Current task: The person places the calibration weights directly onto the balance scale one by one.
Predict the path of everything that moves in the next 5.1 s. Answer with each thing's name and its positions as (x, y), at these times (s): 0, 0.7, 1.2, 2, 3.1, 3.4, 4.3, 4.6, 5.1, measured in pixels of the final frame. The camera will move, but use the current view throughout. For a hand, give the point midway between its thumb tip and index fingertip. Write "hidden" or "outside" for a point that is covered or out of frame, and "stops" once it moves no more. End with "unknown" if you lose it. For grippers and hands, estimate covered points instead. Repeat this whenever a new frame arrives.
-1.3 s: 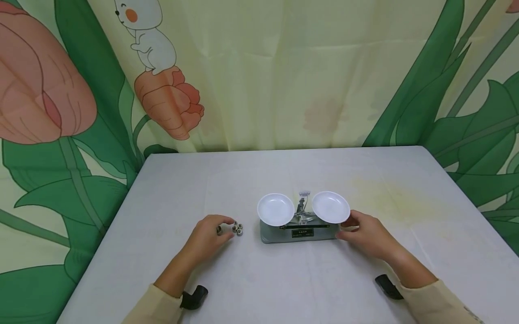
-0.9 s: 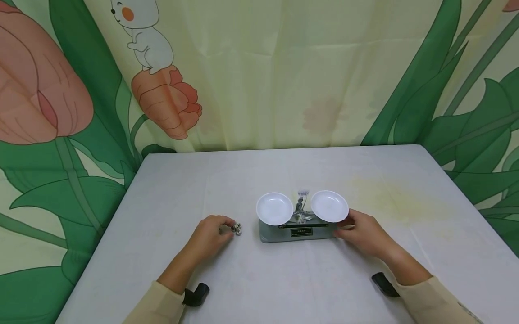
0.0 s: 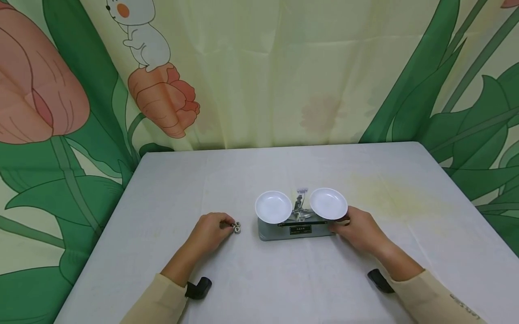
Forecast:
large steel calibration weight: (232, 225) (232, 226) (232, 226) (253, 200) (269, 197) (271, 202) stops
left hand: (236, 229) (235, 230) (235, 230) (257, 204) (274, 201) (274, 200) (236, 217) (237, 222) (237, 223)

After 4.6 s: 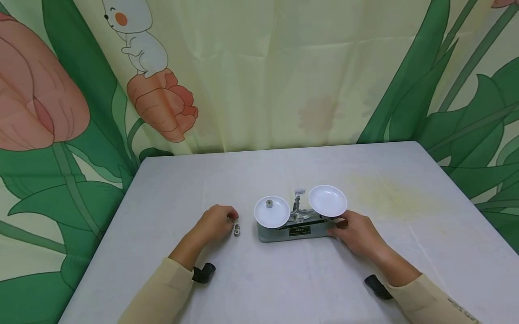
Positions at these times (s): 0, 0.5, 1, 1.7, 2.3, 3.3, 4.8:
tiny steel calibration weight: (233, 221) (233, 221) (239, 209) (263, 206) stops
small steel calibration weight: (237, 227) (237, 227) (237, 227) (237, 227) (237, 227) (237, 227) (241, 211)
left hand: (237, 224) (236, 225) (242, 213) (266, 210) (267, 210) (258, 203) (244, 214)

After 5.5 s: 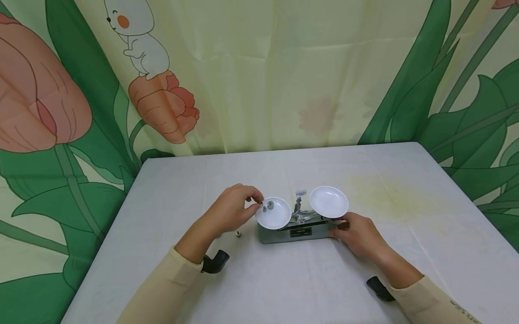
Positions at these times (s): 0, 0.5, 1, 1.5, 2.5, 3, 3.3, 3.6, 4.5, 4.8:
small steel calibration weight: (261, 202) (275, 200) (278, 204) (278, 206) stops
left hand: (264, 206) (277, 203) (281, 207) (281, 209) (280, 207) (251, 208) (240, 218) (237, 228) (241, 236) (242, 234)

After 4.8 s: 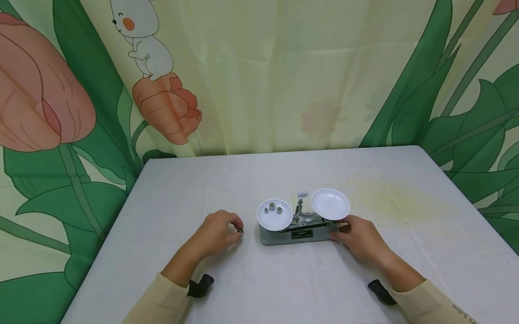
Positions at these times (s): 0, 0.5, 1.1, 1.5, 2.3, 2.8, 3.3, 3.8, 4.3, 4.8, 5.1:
medium steel calibration weight: (240, 230) (246, 223) (259, 214) (271, 212) stops
large steel calibration weight: (218, 235) (218, 235) (218, 235) (218, 235) (218, 235) (218, 235) (218, 235) (218, 235) (217, 233) (221, 226) (237, 209)
left hand: (244, 235) (250, 227) (264, 219) (275, 216) (277, 217) (251, 219) (226, 226) (220, 233) (219, 236) (226, 231) (242, 213)

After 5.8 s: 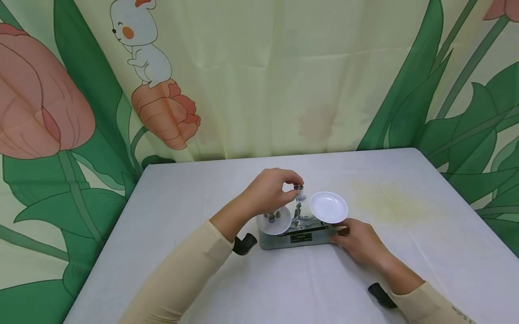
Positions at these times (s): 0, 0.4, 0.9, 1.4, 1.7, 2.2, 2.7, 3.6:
large steel calibration weight: (298, 186) (319, 188) (330, 197) stops
left hand: (303, 191) (324, 192) (334, 199) (334, 203) stops

